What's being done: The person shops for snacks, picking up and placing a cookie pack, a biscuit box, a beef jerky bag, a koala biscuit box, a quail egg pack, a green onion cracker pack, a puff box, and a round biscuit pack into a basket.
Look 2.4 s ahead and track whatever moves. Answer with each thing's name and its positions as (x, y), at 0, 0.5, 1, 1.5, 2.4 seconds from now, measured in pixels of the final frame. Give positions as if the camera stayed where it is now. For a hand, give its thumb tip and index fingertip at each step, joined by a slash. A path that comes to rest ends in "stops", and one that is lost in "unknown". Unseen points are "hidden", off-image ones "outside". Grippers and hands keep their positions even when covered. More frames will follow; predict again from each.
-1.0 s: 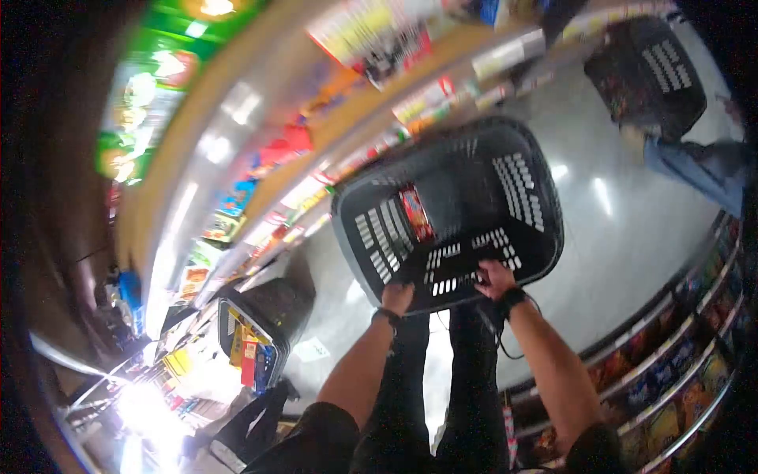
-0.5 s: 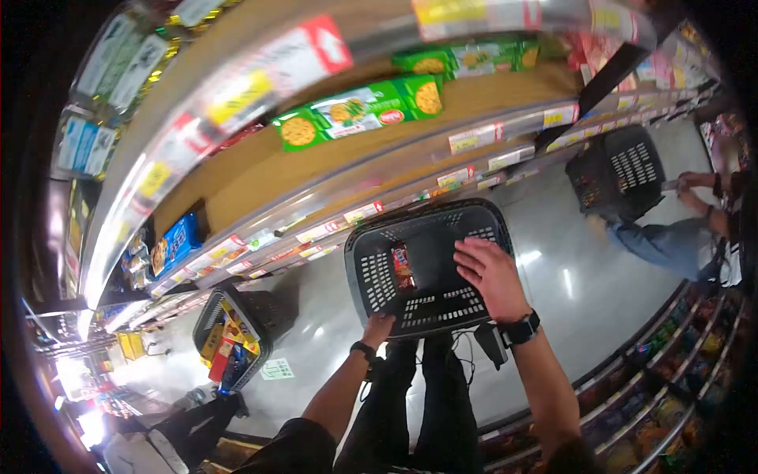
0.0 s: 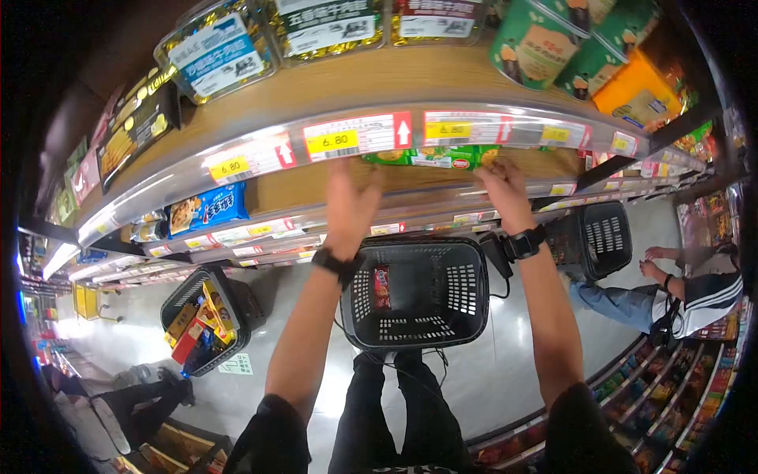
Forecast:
green onion cracker pack: (432, 155) (444, 216) (434, 296) (399, 301) (379, 280)
left hand: (371, 169)/(360, 150) (396, 236)/(389, 225) (438, 340)/(435, 333) (405, 314)/(405, 321) (390, 294)/(385, 296)
right hand: (479, 170)/(491, 154) (502, 200)/(512, 170) (438, 300)/(440, 284) (404, 308)/(403, 299) (400, 288)/(397, 284)

